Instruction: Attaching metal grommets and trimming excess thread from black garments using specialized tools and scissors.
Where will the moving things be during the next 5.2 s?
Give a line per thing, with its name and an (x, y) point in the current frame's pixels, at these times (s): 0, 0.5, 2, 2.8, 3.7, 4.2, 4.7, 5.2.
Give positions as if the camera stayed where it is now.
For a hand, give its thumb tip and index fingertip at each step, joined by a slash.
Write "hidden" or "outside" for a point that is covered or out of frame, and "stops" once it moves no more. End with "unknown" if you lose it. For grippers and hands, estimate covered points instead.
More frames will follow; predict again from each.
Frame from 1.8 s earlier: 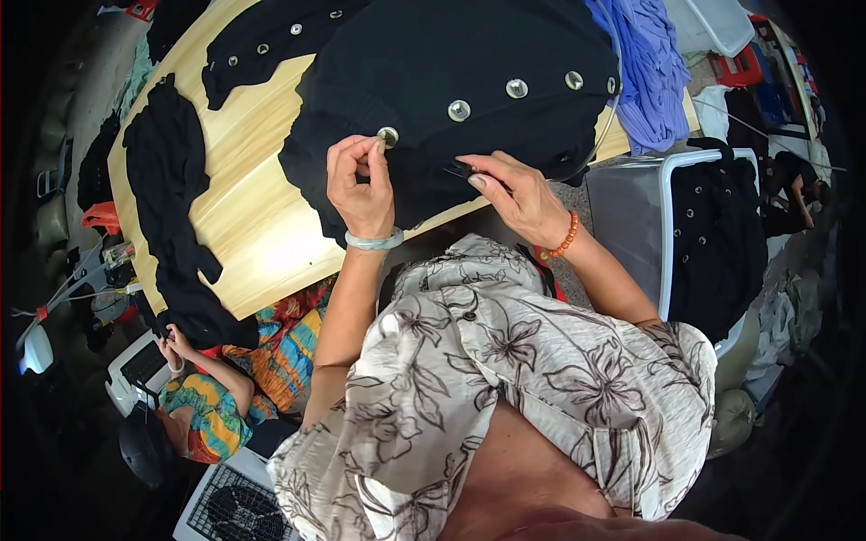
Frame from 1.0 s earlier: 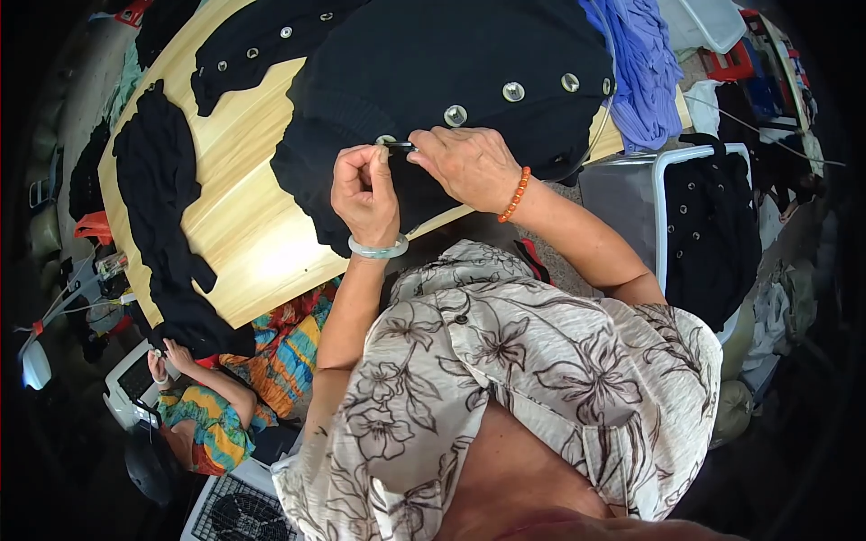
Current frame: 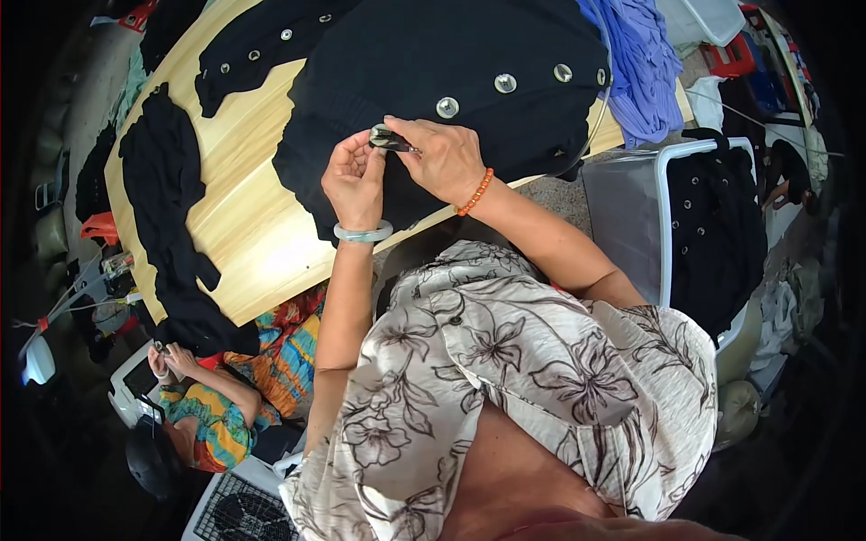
small dark thread snips: (395, 142) (399, 140) (437, 167) (441, 168) (461, 171) (462, 177) (436, 164) (415, 159)
left hand: (378, 145)/(370, 130) (372, 150)/(373, 139) (383, 172)/(363, 164) (390, 168)/(393, 166) (395, 153)/(406, 142) (402, 142)/(406, 151) (396, 155)/(400, 161) (394, 162)/(400, 167)
right hand: (402, 150)/(388, 117) (392, 146)/(392, 127) (421, 171)/(425, 164) (431, 179)/(434, 163) (456, 180)/(456, 174) (455, 186)/(458, 178) (429, 173)/(441, 174) (406, 171)/(426, 173)

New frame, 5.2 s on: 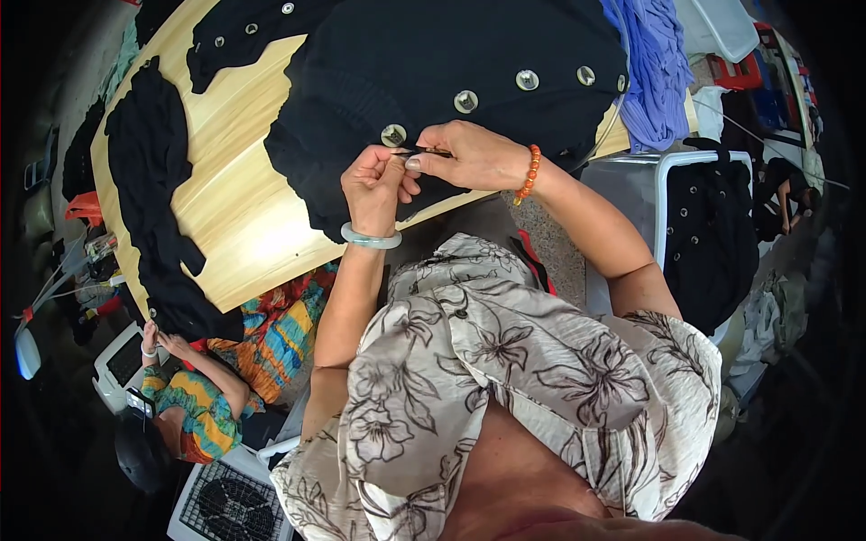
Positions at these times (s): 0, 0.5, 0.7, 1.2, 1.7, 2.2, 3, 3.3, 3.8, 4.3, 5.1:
small dark thread snips: (422, 150) (422, 146) (418, 150) (491, 166) (482, 177) (485, 176) (502, 121) (503, 125) (545, 124) (557, 132) (557, 136)
left hand: (399, 151)/(405, 156) (403, 151)/(408, 160) (412, 164)/(416, 176) (378, 163)/(371, 137) (388, 143)/(390, 130) (408, 211)/(405, 213) (464, 133)/(478, 125) (468, 122)/(481, 119) (472, 156)/(484, 154) (444, 138)/(469, 126) (441, 107)/(469, 113)
right hand: (413, 163)/(433, 165) (418, 156)/(430, 150) (422, 160)/(435, 154) (483, 175)/(484, 170) (477, 181)/(475, 176) (468, 182)/(478, 166) (491, 122)/(494, 114) (495, 128)/(495, 124) (531, 134)/(531, 131) (547, 139)/(545, 138) (545, 145)/(545, 141)

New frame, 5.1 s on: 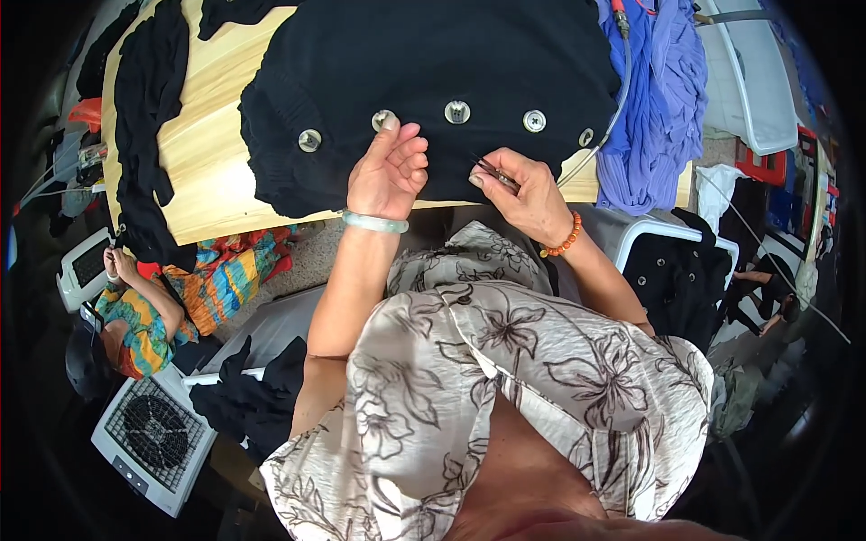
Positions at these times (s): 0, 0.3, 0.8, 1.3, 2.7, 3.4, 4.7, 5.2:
small dark thread snips: (495, 173) (498, 172) (432, 131) (406, 142) (401, 142) (440, 96) (545, 153) (537, 157)
left hand: (381, 118)/(410, 129) (390, 127)/(407, 132) (392, 145)/(410, 151) (400, 153)/(418, 162) (405, 155)/(421, 166) (426, 235)/(432, 247) (464, 110)/(439, 92) (441, 111)/(438, 114)
right hand: (478, 179)/(481, 175) (479, 178)/(482, 171) (444, 144)/(443, 118) (428, 149)/(423, 128) (425, 143)/(414, 128) (435, 111)/(447, 84) (553, 160)/(545, 140) (545, 164)/(537, 143)

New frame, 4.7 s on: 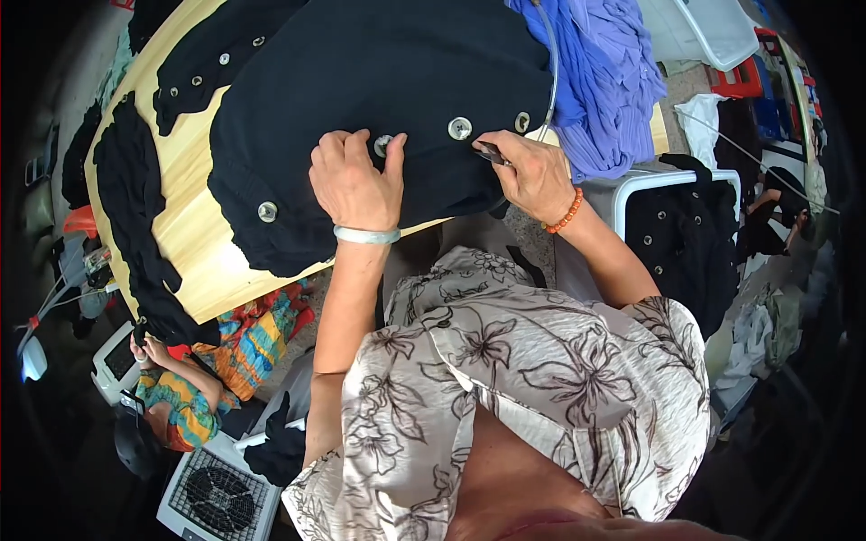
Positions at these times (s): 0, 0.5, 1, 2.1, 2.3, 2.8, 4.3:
small dark thread snips: (490, 153) (483, 159) (464, 159) (385, 186) (383, 185) (387, 173) (498, 179)
left hand: (398, 140)/(368, 132) (377, 148)/(375, 152) (371, 180)/(368, 182) (369, 174)/(370, 177) (368, 174)/(369, 177) (369, 167)/(372, 166) (429, 142)/(433, 140)
right hand: (501, 156)/(485, 140) (495, 163)/(479, 145) (455, 173)/(457, 146) (391, 191)/(387, 210) (390, 187)/(383, 205) (389, 183)/(390, 179) (483, 185)/(488, 186)

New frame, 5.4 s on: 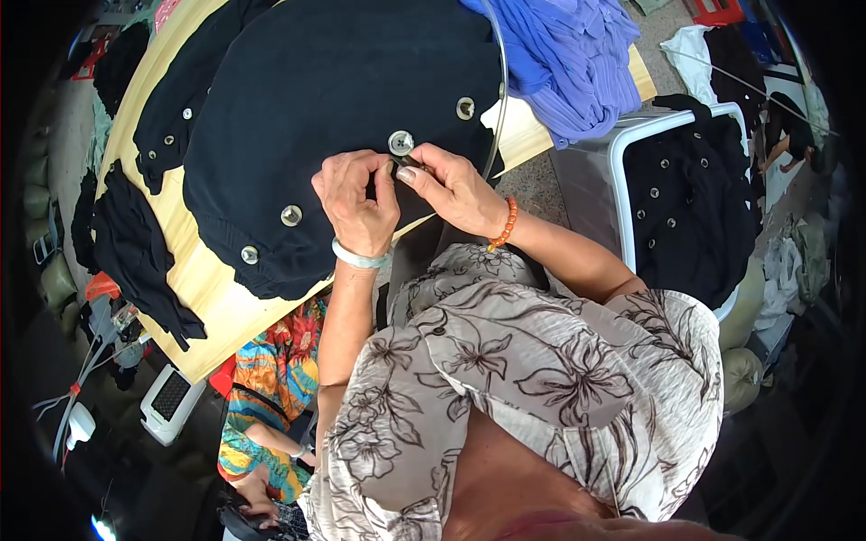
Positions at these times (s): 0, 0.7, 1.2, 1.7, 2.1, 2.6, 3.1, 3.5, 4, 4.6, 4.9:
small dark thread snips: (409, 164) (511, 118) (489, 115) (488, 133) (502, 138) (498, 136) (499, 120) (467, 104) (507, 104) (468, 111) (479, 116)
left hand: (384, 165)/(385, 162) (446, 230)/(437, 228) (449, 123)/(441, 104) (459, 113)/(451, 101) (458, 110)/(452, 107) (455, 136)/(456, 133) (451, 150)/(454, 145) (456, 156)/(460, 144) (453, 139)/(458, 132) (449, 153)/(462, 142) (450, 154)/(461, 143)
right hand: (402, 173)/(404, 172) (485, 122)/(483, 119) (463, 118)/(465, 112) (465, 126)/(457, 119) (485, 130)/(477, 120) (487, 143)/(484, 124) (475, 121)/(482, 131) (452, 112)/(462, 121) (482, 103)/(482, 110) (447, 119)/(472, 129) (459, 123)/(483, 134)

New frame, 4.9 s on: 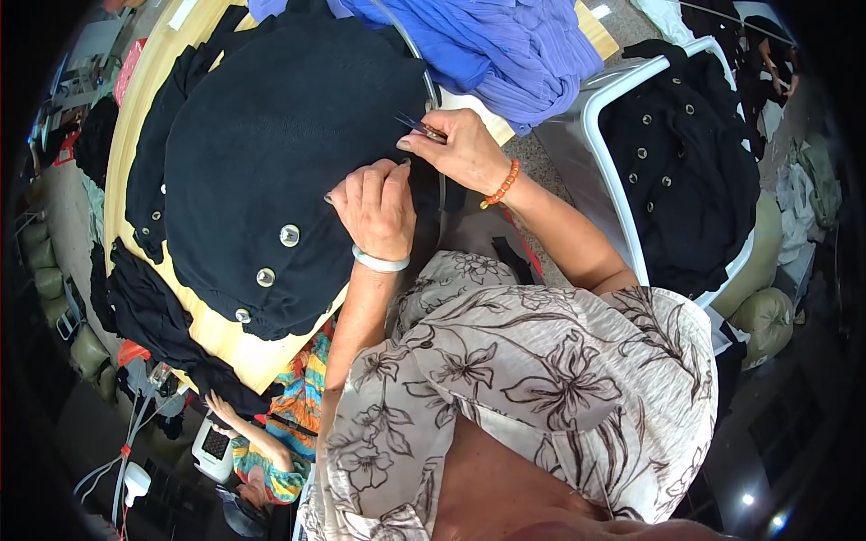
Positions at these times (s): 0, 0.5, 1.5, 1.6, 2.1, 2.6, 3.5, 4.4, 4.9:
small dark thread snips: (424, 128) (427, 128) (426, 152) (425, 157) (427, 157) (426, 159) (421, 161) (484, 125) (463, 113)
left hand: (401, 176)/(406, 165) (406, 160)/(399, 148) (403, 171)/(403, 169) (403, 172)/(405, 168) (406, 164)/(405, 164) (406, 162)/(404, 165) (409, 168)/(409, 169) (463, 260)/(445, 265) (304, 257)/(296, 248)
right hand: (404, 142)/(433, 144) (405, 145)/(416, 148) (435, 162)/(444, 144) (435, 165)/(445, 149) (436, 164)/(447, 148) (433, 169)/(444, 153) (431, 168)/(442, 154) (472, 135)/(476, 131) (468, 112)/(457, 105)

